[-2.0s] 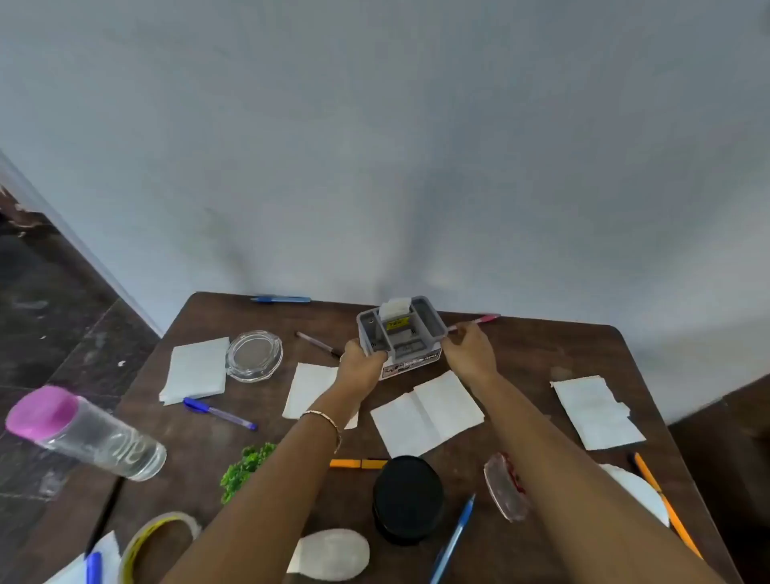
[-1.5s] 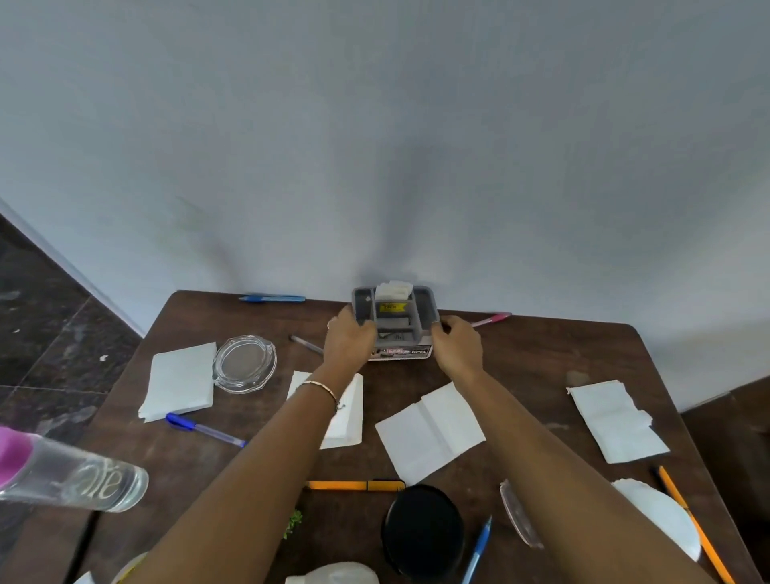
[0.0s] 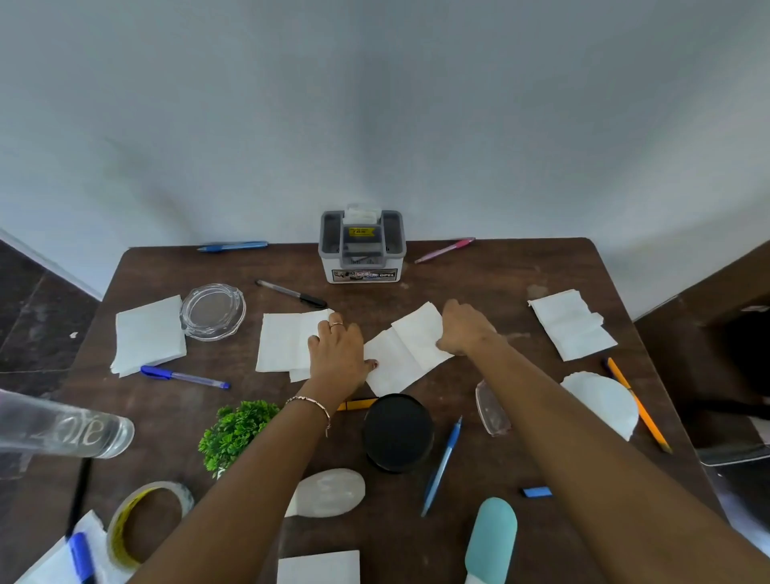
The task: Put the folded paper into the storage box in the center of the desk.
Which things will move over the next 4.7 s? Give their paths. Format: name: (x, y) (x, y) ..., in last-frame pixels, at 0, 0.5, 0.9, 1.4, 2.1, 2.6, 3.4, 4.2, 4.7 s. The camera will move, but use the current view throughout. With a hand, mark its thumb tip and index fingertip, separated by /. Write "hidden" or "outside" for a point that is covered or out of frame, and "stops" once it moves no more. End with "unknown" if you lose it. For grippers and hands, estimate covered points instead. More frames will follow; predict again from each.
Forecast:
white paper napkin: (405, 348) (402, 341) (370, 330) (356, 319) (362, 330) (374, 325) (361, 269) (321, 194) (329, 200)
left hand: (375, 355)/(354, 335) (369, 333)/(361, 332) (362, 321)/(364, 320) (340, 312)/(357, 314) (354, 307)/(355, 301) (360, 300)/(356, 289) (357, 267)/(346, 253) (318, 190)/(311, 186) (344, 212)/(321, 197)
right hand: (445, 341)/(450, 316) (432, 322)/(436, 324) (381, 323)/(384, 318) (371, 333)/(367, 321) (376, 328)/(374, 301) (378, 334)/(372, 318) (371, 284)/(379, 267) (384, 227)/(366, 217) (382, 238)/(372, 229)

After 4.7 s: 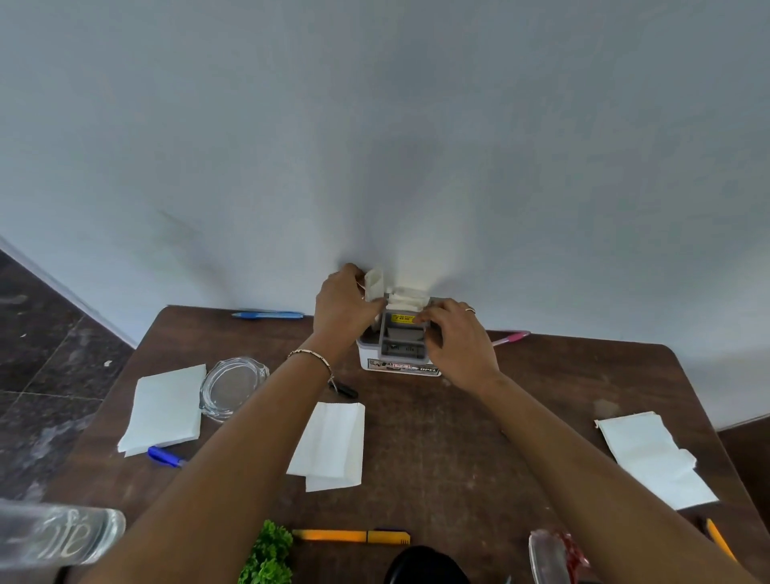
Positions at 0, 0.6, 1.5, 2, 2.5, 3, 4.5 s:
white paper napkin: (374, 287) (374, 309) stops
white paper napkin: (330, 444) (325, 445) (343, 449) (357, 436) (365, 448) (362, 452) (371, 316)
left hand: (388, 300)/(366, 281) (308, 431)/(287, 412) (324, 451)/(300, 436) (345, 449)/(357, 432) (368, 447)/(386, 439) (366, 454)/(381, 443) (374, 305)/(364, 293)
right hand: (428, 332)/(417, 320) (368, 415)/(371, 413) (362, 439)/(362, 424) (375, 414)/(368, 397) (376, 449)/(378, 439) (368, 486)/(375, 463) (427, 360)/(428, 350)

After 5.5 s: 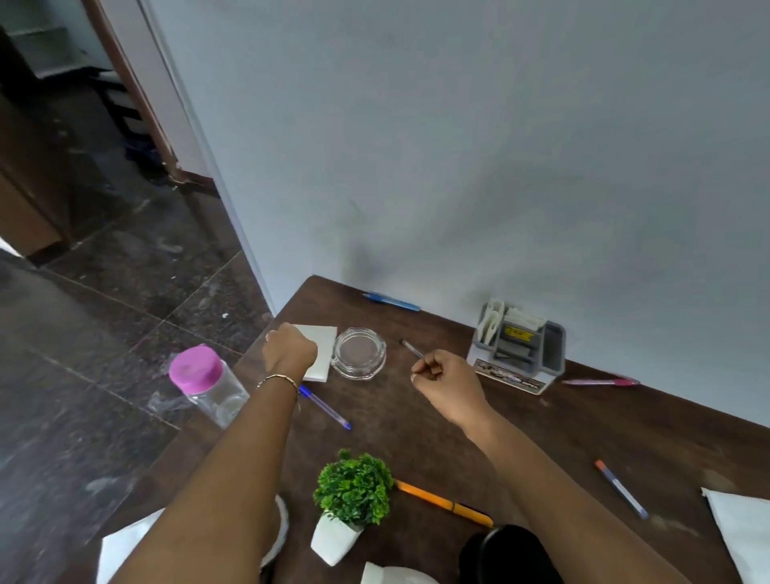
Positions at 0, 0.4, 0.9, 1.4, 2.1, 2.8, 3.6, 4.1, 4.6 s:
white paper napkin: (318, 349) (311, 349) (312, 331) (406, 341) (557, 424) (531, 404) (550, 351) (581, 325) (560, 332)
left hand: (300, 345)/(287, 336) (305, 358)/(267, 346) (309, 325)/(298, 325) (402, 331)/(392, 322) (532, 403)/(543, 398) (520, 400)/(509, 382) (537, 303)/(571, 334) (476, 322)/(479, 326) (479, 332)/(473, 328)
right hand: (412, 376)/(412, 372) (375, 383)/(375, 377) (379, 382)/(378, 376) (439, 338)/(439, 336) (597, 429)/(598, 422) (543, 451)/(538, 387) (559, 329)/(550, 333) (591, 325)/(597, 318) (560, 328)/(578, 311)

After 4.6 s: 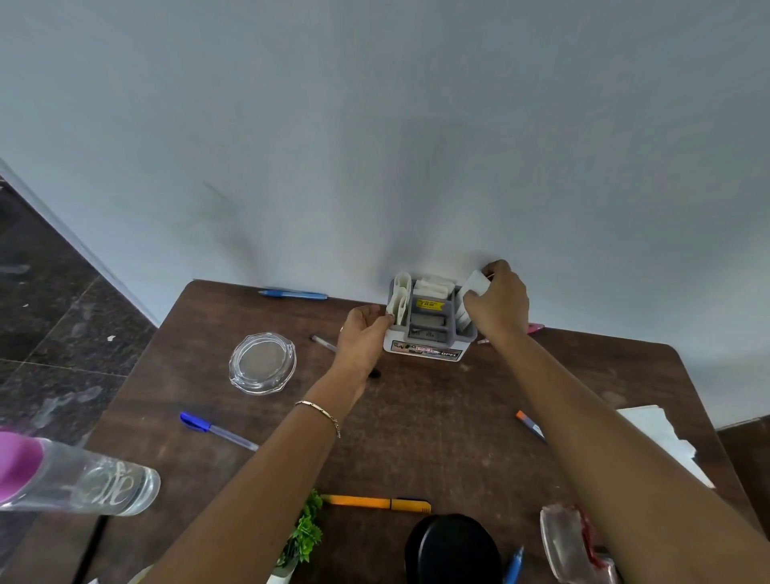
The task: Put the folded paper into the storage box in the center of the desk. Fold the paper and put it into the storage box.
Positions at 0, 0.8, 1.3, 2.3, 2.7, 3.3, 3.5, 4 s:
left hand: (389, 314)/(384, 310) (385, 360)/(381, 352) (284, 561)/(296, 553) outside outside outside outside outside
right hand: (470, 293)/(484, 272) (475, 341)/(472, 333) (326, 549)/(316, 539) outside outside outside outside outside

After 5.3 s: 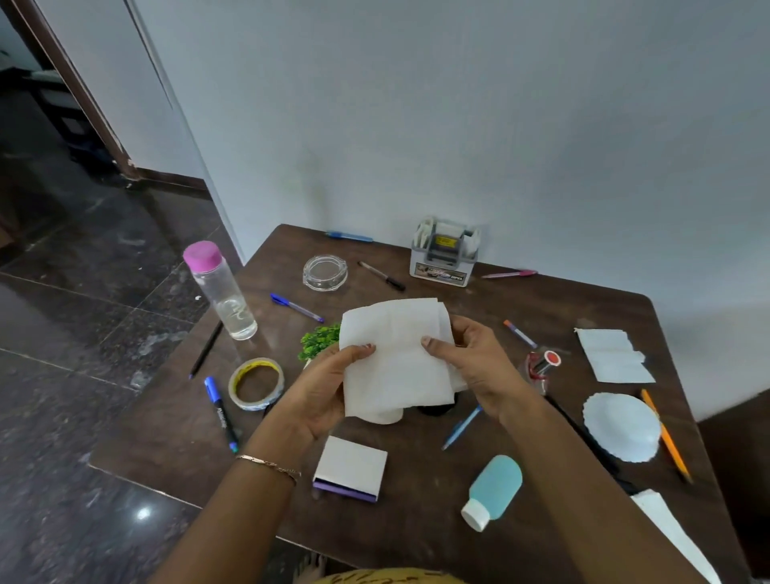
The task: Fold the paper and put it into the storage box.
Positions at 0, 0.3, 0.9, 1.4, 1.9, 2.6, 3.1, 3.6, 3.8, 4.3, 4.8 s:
large white paper napkin: (398, 356) (440, 360) (446, 326) (451, 285) (453, 247) (449, 211) (449, 219) (451, 224) (453, 228) (451, 225) (447, 231)
left hand: (376, 351)/(382, 341) (386, 350)/(396, 338) (415, 320)/(413, 310) (437, 266)/(439, 256) (444, 243)/(446, 237) (445, 223)/(438, 213) (442, 223)/(440, 210) (445, 217)/(441, 207) (447, 222)/(445, 216) (447, 212)/(442, 208) (439, 225)/(438, 214)
right hand: (419, 339)/(423, 319) (469, 349)/(460, 335) (500, 310)/(479, 285) (451, 294)/(449, 282) (462, 245)/(460, 234) (461, 221)/(460, 217) (457, 229)/(457, 220) (453, 237)/(463, 220) (457, 237)/(465, 218) (454, 240)/(462, 221) (454, 241)/(457, 224)

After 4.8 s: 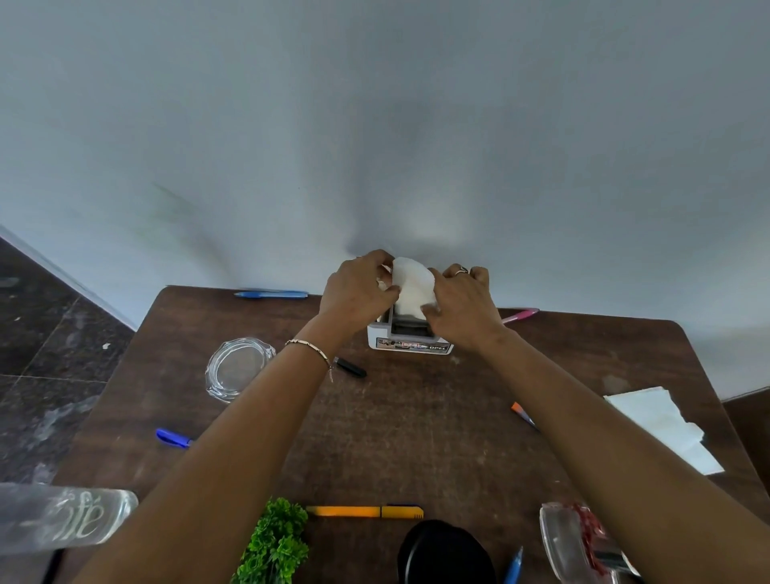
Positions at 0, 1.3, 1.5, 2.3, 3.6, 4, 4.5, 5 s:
white paper napkin with torn edge: (665, 427) (665, 427) (665, 427) (665, 436) (629, 455) (479, 502) (418, 522) (404, 496)
left hand: (400, 287)/(395, 265) (495, 309)/(496, 270) (583, 369)/(579, 337) (651, 444)/(644, 395) (637, 440)/(615, 410) (463, 505)/(455, 469) (403, 518)/(411, 476) (402, 472)/(428, 449)
right hand: (424, 302)/(424, 271) (525, 339)/(537, 292) (624, 393)/(634, 350) (685, 468)/(702, 426) (761, 455)/(660, 427) (542, 511)/(538, 484) (460, 508)/(477, 478) (428, 548)/(440, 510)

